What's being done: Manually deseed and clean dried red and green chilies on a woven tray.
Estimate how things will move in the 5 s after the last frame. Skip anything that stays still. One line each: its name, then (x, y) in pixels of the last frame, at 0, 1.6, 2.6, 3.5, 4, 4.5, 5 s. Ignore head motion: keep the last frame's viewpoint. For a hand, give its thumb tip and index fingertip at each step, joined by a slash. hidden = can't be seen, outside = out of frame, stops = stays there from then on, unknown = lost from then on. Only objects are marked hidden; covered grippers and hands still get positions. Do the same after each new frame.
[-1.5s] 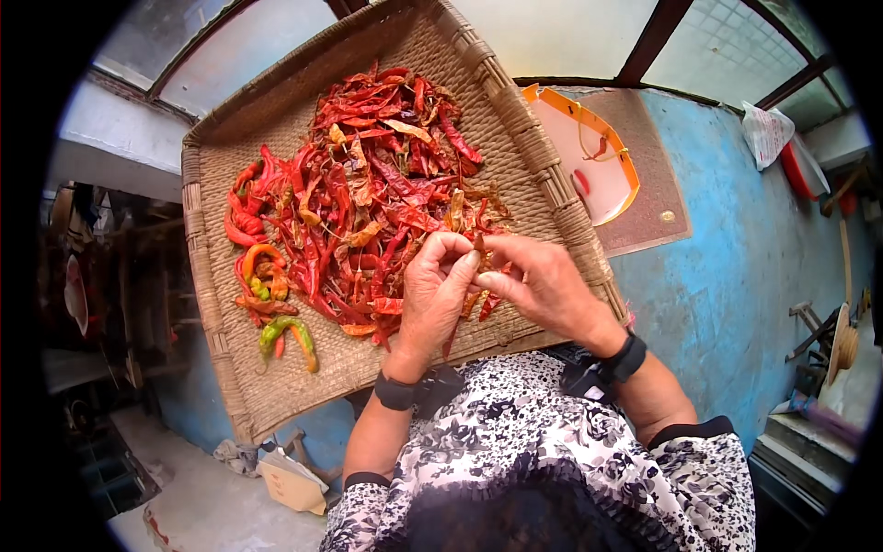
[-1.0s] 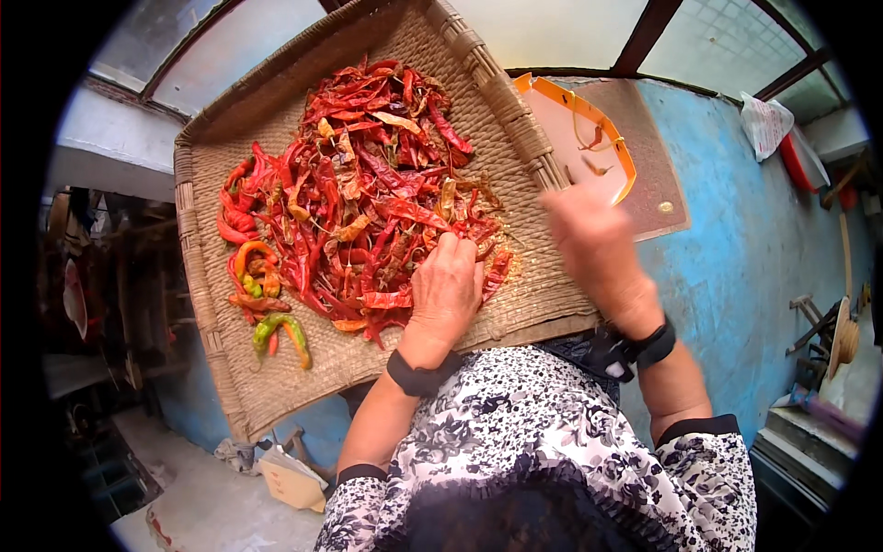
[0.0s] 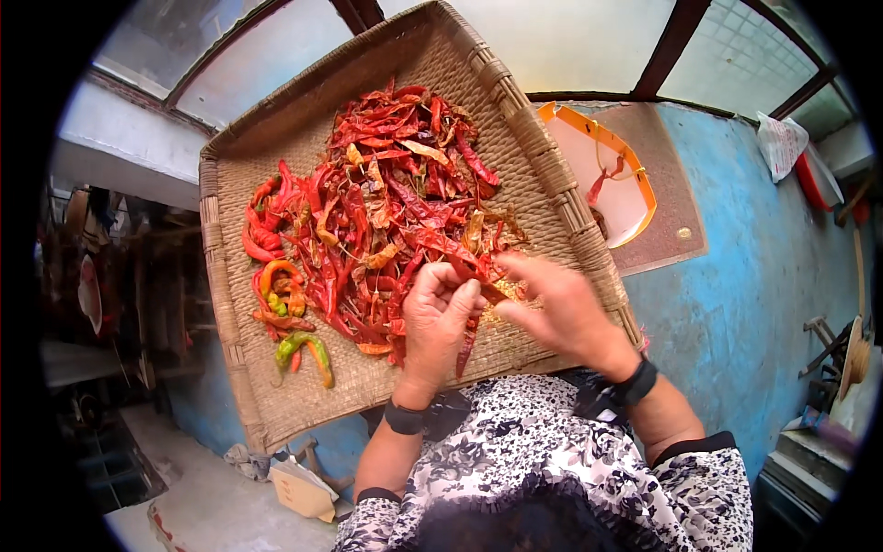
shriveled red-brown chili: hidden (458, 243) (626, 185) hidden hidden hidden hidden
slender pointed red chili: hidden hidden hidden hidden (436, 248) (494, 272) hidden
left hand: (470, 283)/(463, 278) (460, 254)/(453, 237) (446, 253)/(442, 243) (446, 273)/(432, 248) (429, 274)/(425, 260) (484, 301)/(479, 289) (435, 273)/(441, 261)
right hand: (512, 294)/(513, 262) (506, 277)/(507, 245) (620, 193)/(617, 177) (538, 253)/(538, 242) (549, 300)/(539, 289) (497, 298)/(489, 286) (522, 263)/(524, 231)

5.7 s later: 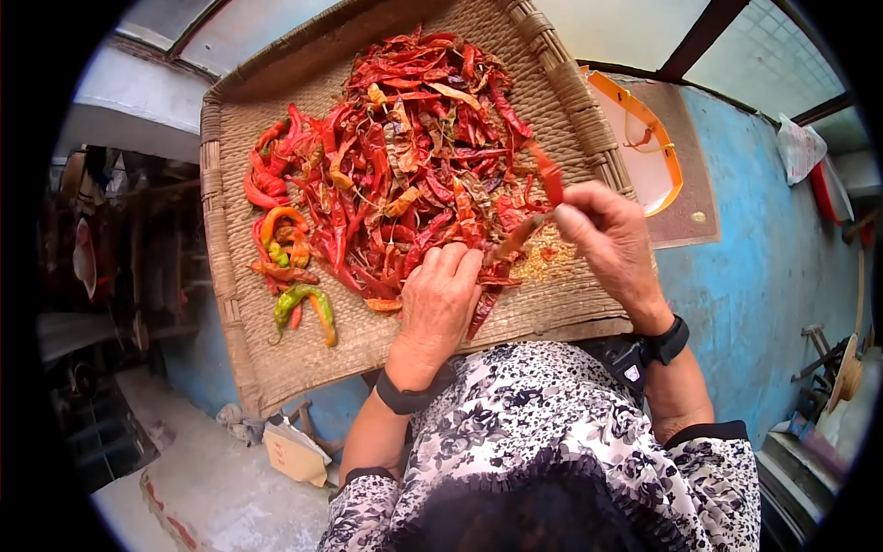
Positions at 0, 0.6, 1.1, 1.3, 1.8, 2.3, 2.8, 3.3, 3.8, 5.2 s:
left hand: (477, 284)/(480, 251) (466, 260)/(463, 249) (467, 261)/(467, 244) (466, 262)/(461, 246) (480, 263)/(484, 228) (454, 257)/(451, 245) (447, 236)/(440, 224) (430, 237)/(425, 233) (431, 236)/(430, 231) (464, 256)/(466, 241)
right hand: (559, 210)/(555, 204) (523, 246)/(518, 199) (664, 160)/(665, 150) (602, 184)/(611, 160) (626, 170)/(629, 160) (513, 225)/(527, 214) (617, 166)/(625, 151) (487, 209)/(504, 201) (585, 191)/(593, 190) (550, 230)/(542, 220)

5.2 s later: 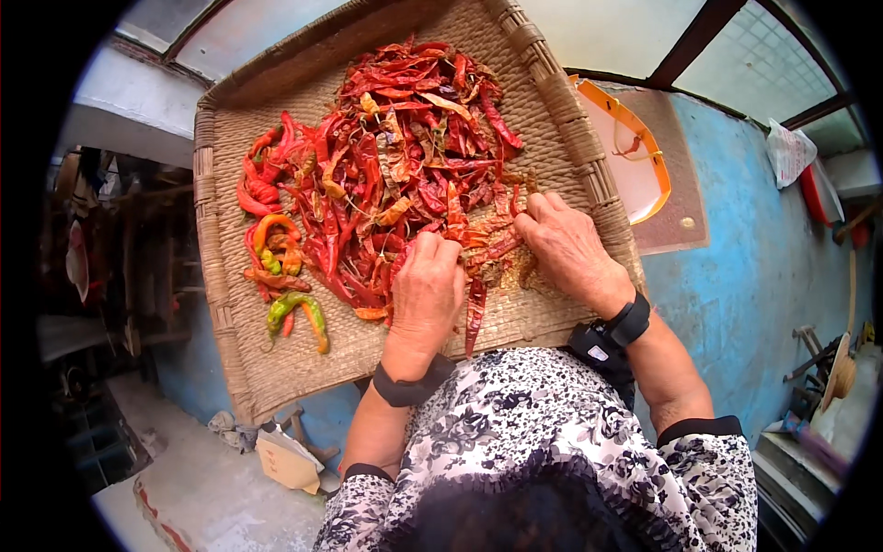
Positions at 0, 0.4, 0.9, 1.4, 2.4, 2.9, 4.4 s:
tapered dark red chili: (475, 319) (475, 319) (475, 319) (473, 297) (492, 220) (633, 138) hidden
left hand: (454, 264)/(457, 250) (442, 259)/(439, 238) (445, 257)/(436, 230) (478, 341)/(474, 314) (483, 267)/(474, 236) (468, 257)/(476, 226) (467, 255)/(440, 195)
right hand: (539, 238)/(531, 229) (523, 235)/(512, 224) (542, 228)/(542, 222) (567, 198)/(567, 173) (490, 261)/(486, 234) (624, 151)/(634, 124) (509, 223)/(511, 206)

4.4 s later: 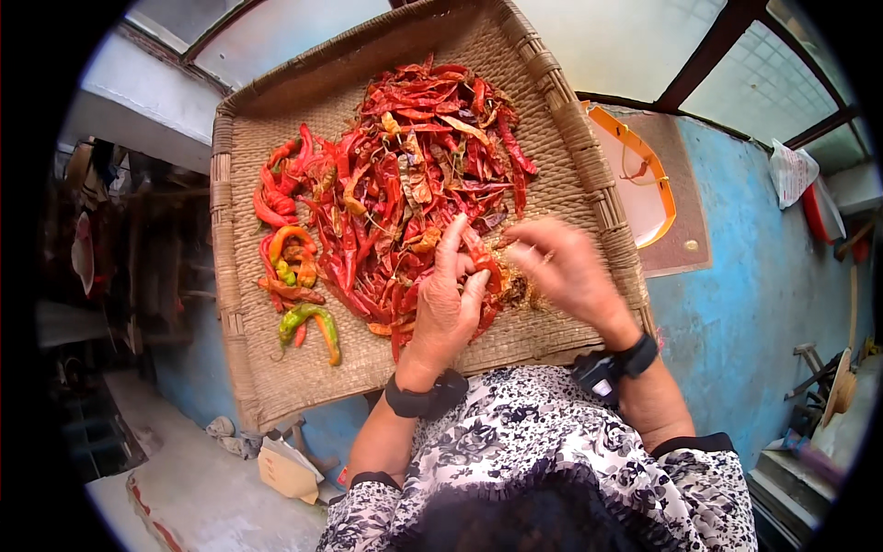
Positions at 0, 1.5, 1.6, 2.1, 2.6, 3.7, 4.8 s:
yellow-orange dried chili: hidden hidden hidden hidden hidden (447, 250) (585, 199)
left hand: (482, 275)/(459, 215) (385, 208)/(360, 176) (402, 212)/(384, 173) (393, 214)/(385, 201) (467, 220)/(465, 185) (457, 257)/(458, 250) (458, 261)/(454, 236)
right hand: (524, 245)/(526, 229) (447, 192)/(450, 154) (449, 183)/(453, 146) (593, 204)/(590, 191) (554, 176)/(566, 155) (473, 276)/(472, 259) (568, 221)/(572, 221)

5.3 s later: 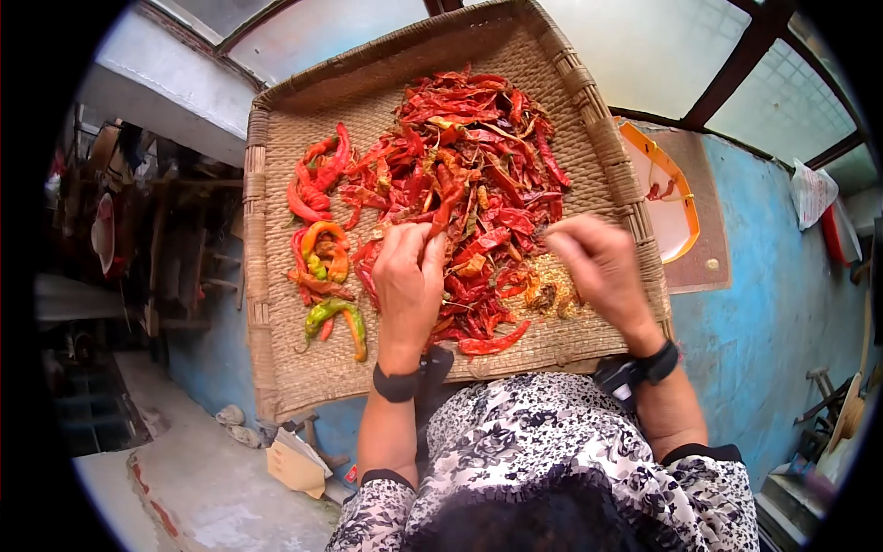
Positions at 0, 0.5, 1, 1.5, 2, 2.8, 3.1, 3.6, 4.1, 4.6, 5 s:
wrinkled red dried chili: (447, 207) (614, 215) hidden hidden hidden hidden hidden hidden hidden hidden hidden
pale orange dried chili: hidden (475, 261) (483, 271) (679, 181) hidden hidden hidden hidden hidden hidden hidden
mottled orange-brown chili: (580, 260) (580, 260) (580, 260) (580, 260) (580, 260) (570, 242) hidden hidden hidden hidden hidden
bright red dried chili: hidden hidden hidden hidden hidden hidden (460, 268) (481, 270) (677, 189) hidden hidden
left hand: (441, 238)/(436, 230) (480, 281)/(475, 273) (485, 278)/(479, 264) (479, 250)/(472, 234) (518, 296)/(516, 284) (503, 291)/(503, 281) (472, 279)/(466, 276) (487, 281)/(486, 271) (454, 276)/(451, 265) (481, 301)/(465, 278) (488, 307)/(477, 286)
right hand: (555, 236)/(554, 227) (603, 230)/(601, 223) (537, 279)/(536, 244) (665, 198)/(673, 187) (527, 287)/(530, 268) (574, 254)/(586, 243) (600, 230)/(602, 225) (507, 286)/(503, 266) (667, 197)/(676, 175) (573, 261)/(569, 247) (657, 211)/(660, 190)

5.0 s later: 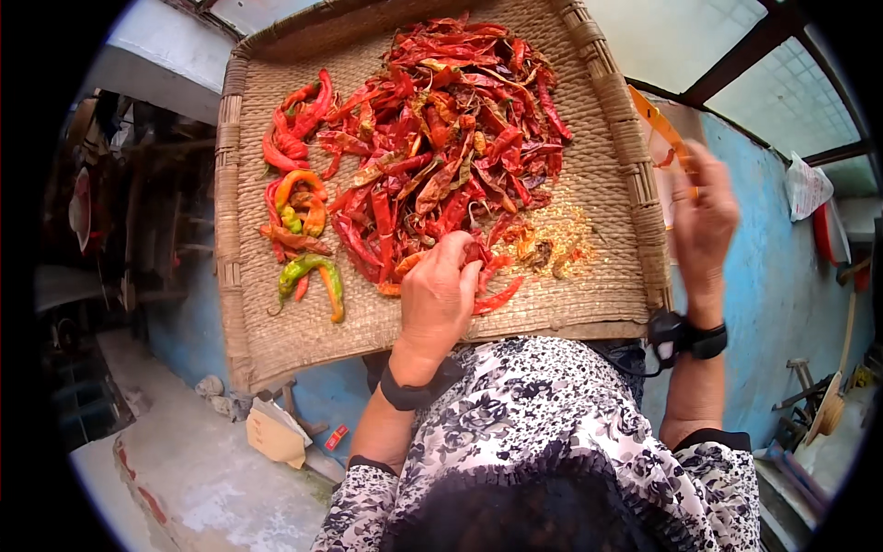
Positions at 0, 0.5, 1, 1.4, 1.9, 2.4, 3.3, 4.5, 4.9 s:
long thin red chili: (475, 253) (579, 202) hidden hidden hidden hidden hidden hidden hidden
broad red dried chili: hidden hidden (448, 215) (527, 199) hidden hidden hidden hidden hidden
slim red dried chili: hidden hidden hidden hidden hidden hidden hidden (479, 244) (632, 173)
left hand: (476, 265)/(465, 242) (466, 255)/(454, 241) (446, 229)/(441, 219) (464, 236)/(455, 223) (448, 236)/(440, 232) (455, 243)/(451, 234) (410, 250)/(404, 249) (426, 252)/(418, 247) (429, 253)/(424, 240)
right hand: (662, 175)/(667, 153) (600, 202)/(605, 195) (521, 236)/(517, 211) (528, 220)/(532, 209) (561, 213)/(560, 189) (548, 210)/(546, 203) (502, 238)/(507, 232) (520, 238)/(499, 228) (641, 174)/(638, 169)

